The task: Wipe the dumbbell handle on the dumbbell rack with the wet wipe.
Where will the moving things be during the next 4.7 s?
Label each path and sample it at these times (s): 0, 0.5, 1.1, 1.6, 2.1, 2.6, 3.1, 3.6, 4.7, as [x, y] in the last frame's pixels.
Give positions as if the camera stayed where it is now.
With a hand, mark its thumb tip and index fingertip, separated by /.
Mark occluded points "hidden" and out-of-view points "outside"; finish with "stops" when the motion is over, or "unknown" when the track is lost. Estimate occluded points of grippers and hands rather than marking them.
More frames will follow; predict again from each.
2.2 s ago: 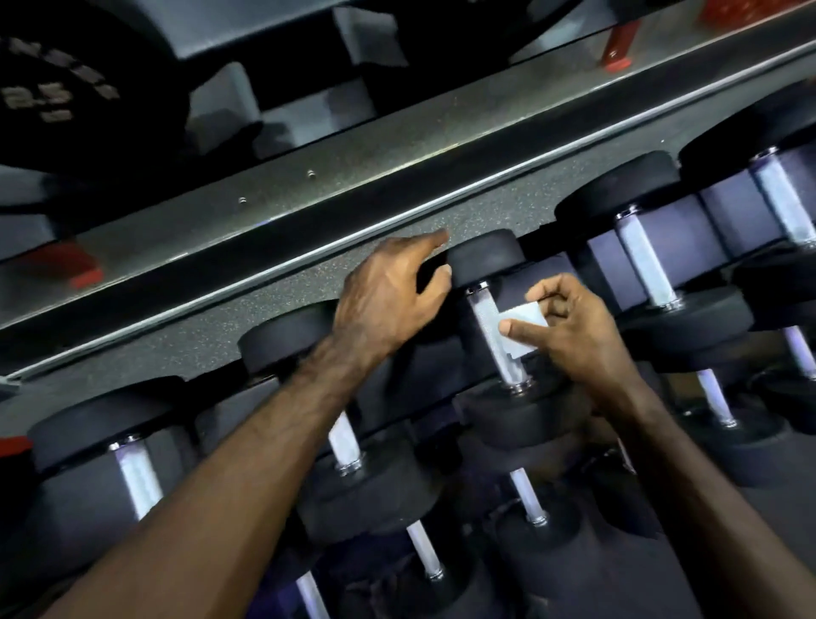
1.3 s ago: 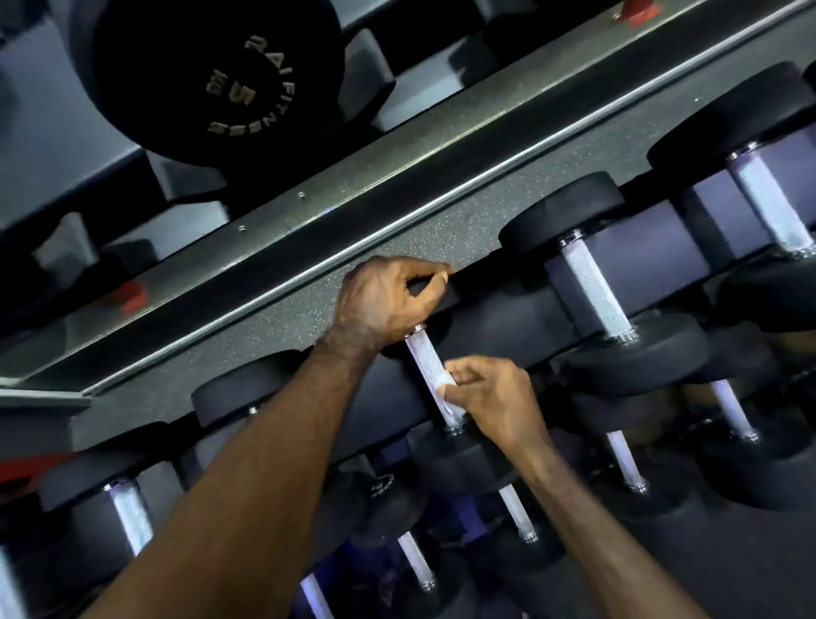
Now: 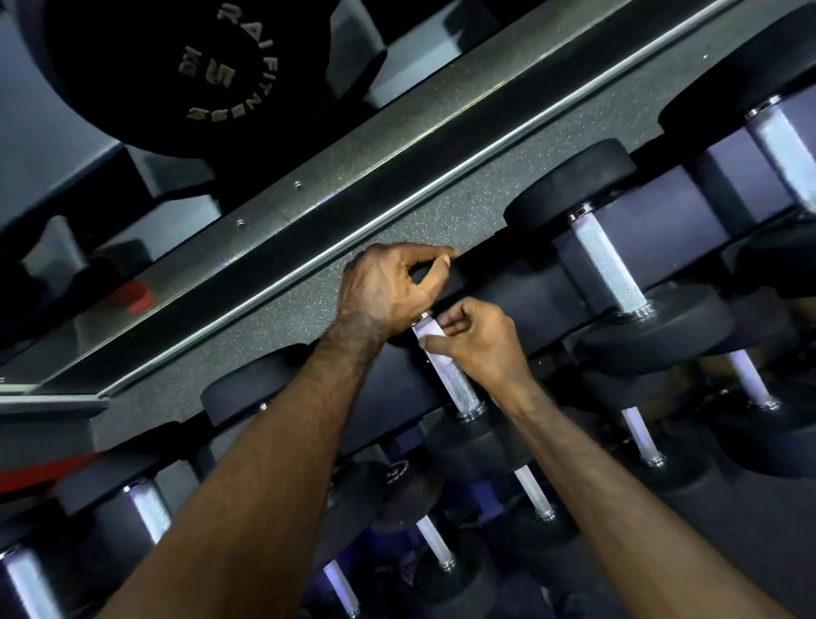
white wet wipe: [436, 343] [439, 343] [451, 349] [443, 331] [438, 364] [437, 368] [426, 356] [439, 375] [447, 387]
right hand: [422, 344]/[442, 333] [442, 357]/[433, 353] [466, 366]/[443, 363] [453, 347]/[427, 339] [462, 373]/[435, 369] [451, 380]/[433, 370] [413, 350]/[414, 350] [429, 373]/[431, 380] [443, 384]/[467, 372]

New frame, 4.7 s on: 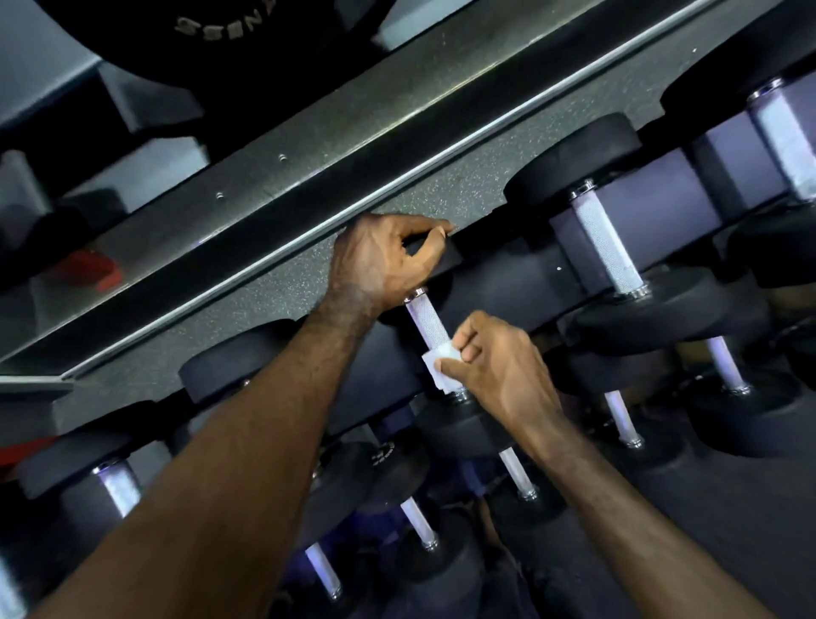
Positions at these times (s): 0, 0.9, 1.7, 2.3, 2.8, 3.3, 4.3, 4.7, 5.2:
white wet wipe: [442, 365] [446, 372] [632, 222] [602, 222] [602, 214] [621, 245] [591, 214] [613, 227] [626, 256]
left hand: [434, 226]/[446, 222] [439, 227]/[448, 221] [624, 132]/[599, 111] [640, 105]/[629, 106] [653, 94]/[632, 104] [656, 96]/[634, 103] [651, 94]/[642, 99] [639, 101]/[633, 104] [654, 91]/[641, 98]
right hand: [438, 362]/[463, 350] [446, 377]/[464, 359] [629, 224]/[625, 215] [606, 226]/[622, 214] [610, 216]/[601, 217] [626, 252]/[615, 254] [595, 217]/[584, 220] [616, 229]/[611, 221] [624, 257]/[628, 244]

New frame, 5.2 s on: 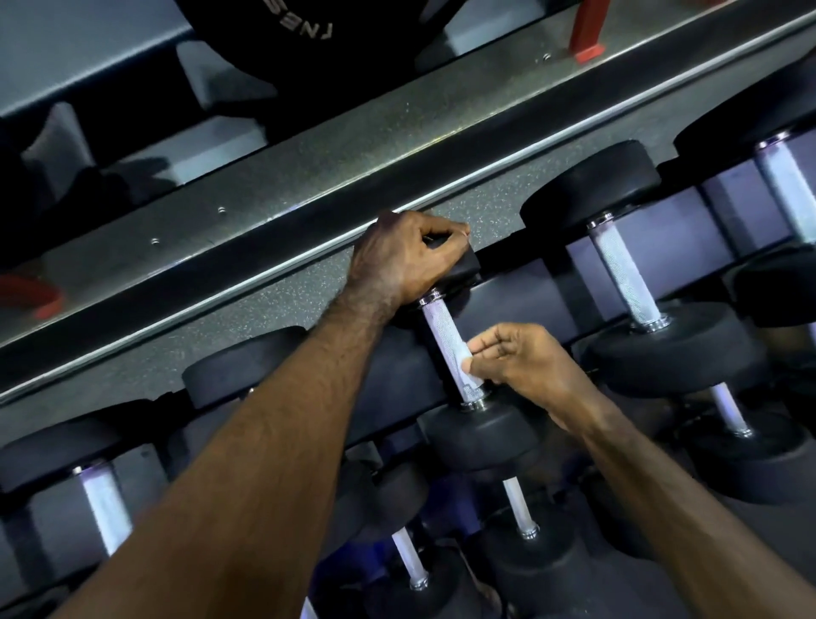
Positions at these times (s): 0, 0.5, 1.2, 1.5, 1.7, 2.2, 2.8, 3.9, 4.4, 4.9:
white wet wipe: [467, 366] [469, 347] [444, 356] [450, 371] [437, 338] [439, 333] [442, 330] [452, 363] [443, 344] [605, 295]
left hand: [466, 228]/[474, 224] [466, 229]/[474, 226] [464, 227]/[472, 222] [464, 228]/[473, 224] [466, 227]/[473, 224] [467, 227]/[475, 225] [467, 227]/[474, 226] [463, 227]/[474, 221] [463, 229]/[471, 224] [522, 219]/[527, 181]
right hand: [464, 367]/[470, 354] [473, 356]/[460, 344] [435, 359]/[436, 355] [443, 373]/[445, 373] [430, 339]/[429, 335] [432, 346]/[435, 342] [447, 331]/[453, 322] [444, 366]/[472, 352] [432, 352]/[460, 327] [605, 294]/[599, 287]

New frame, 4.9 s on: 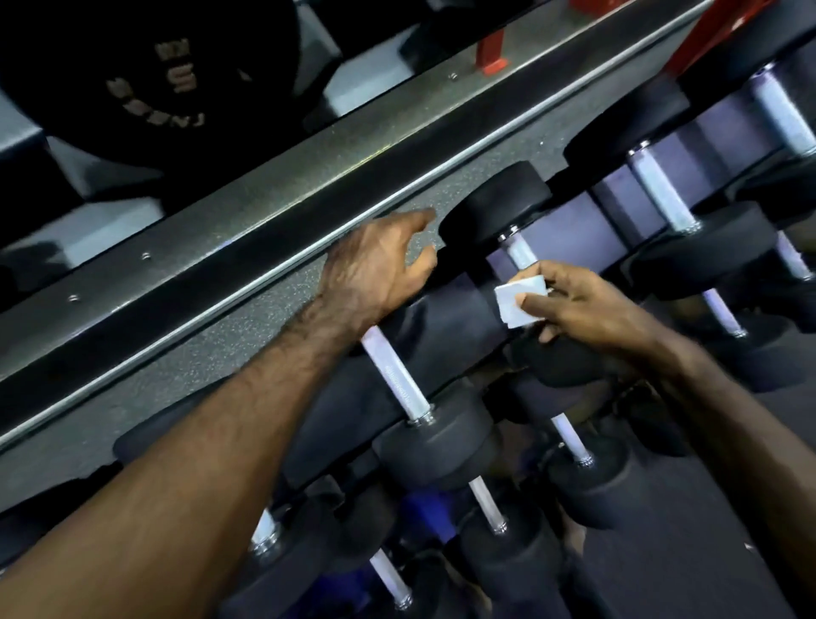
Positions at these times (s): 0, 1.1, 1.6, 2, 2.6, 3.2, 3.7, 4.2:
white wet wipe: [519, 301] [561, 285] [541, 260] [539, 263] [532, 296] [524, 256] [531, 293] [531, 248]
left hand: [434, 244]/[435, 208] [554, 161]/[552, 158] stops
right hand: [519, 300]/[513, 295] [561, 287]/[559, 281] [549, 268]/[543, 259] [550, 265]/[539, 258] [557, 288]/[537, 295] [533, 257]/[525, 263] [543, 290]/[532, 293] [545, 257]/[521, 256]

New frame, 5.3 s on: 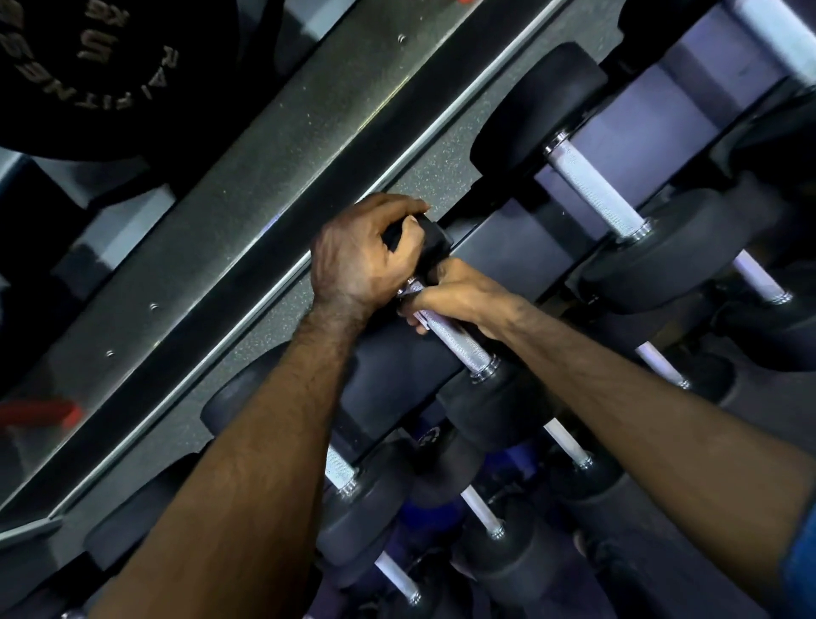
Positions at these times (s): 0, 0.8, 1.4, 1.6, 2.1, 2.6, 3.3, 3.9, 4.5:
white wet wipe: [422, 318] [442, 328] [431, 316] [443, 332] [458, 348] [423, 314] [436, 322] [451, 337] [449, 332]
right hand: [406, 315]/[412, 316] [463, 342]/[456, 336] [434, 322]/[444, 306] [442, 340]/[455, 319] [453, 367]/[473, 323] [413, 329]/[439, 297] [411, 330]/[405, 321] [439, 340]/[430, 331] [457, 346]/[436, 318]

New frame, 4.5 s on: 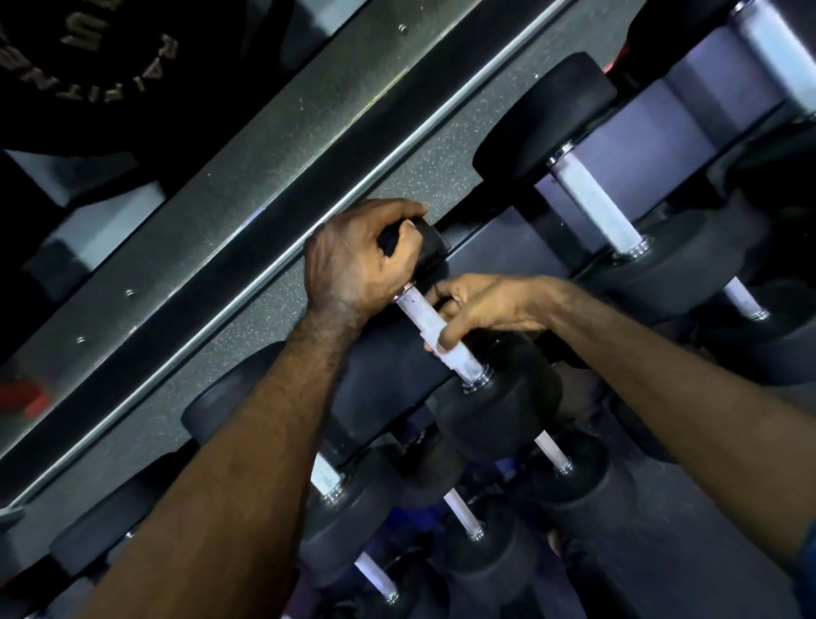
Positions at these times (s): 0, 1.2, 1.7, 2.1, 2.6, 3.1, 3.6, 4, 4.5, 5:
white wet wipe: [442, 341] [431, 323] [430, 304] [440, 329] [602, 189] [618, 207] [610, 208] [594, 200] [576, 194] [615, 220]
left hand: [408, 217]/[423, 203] [408, 216]/[421, 203] [407, 216]/[421, 203] [407, 216]/[421, 202] [502, 139]/[486, 102] [620, 49]/[584, 63] [607, 36]/[592, 40] [610, 33]/[589, 38] [602, 34]/[585, 37] [599, 30]/[586, 34]
right hand: [451, 355]/[430, 326] [437, 325]/[431, 317] [420, 291]/[422, 292] [432, 344]/[431, 331] [614, 180]/[599, 174] [641, 197]/[607, 197] [611, 200]/[596, 201] [597, 193]/[579, 196] [602, 194]/[588, 191] [620, 214]/[604, 212]

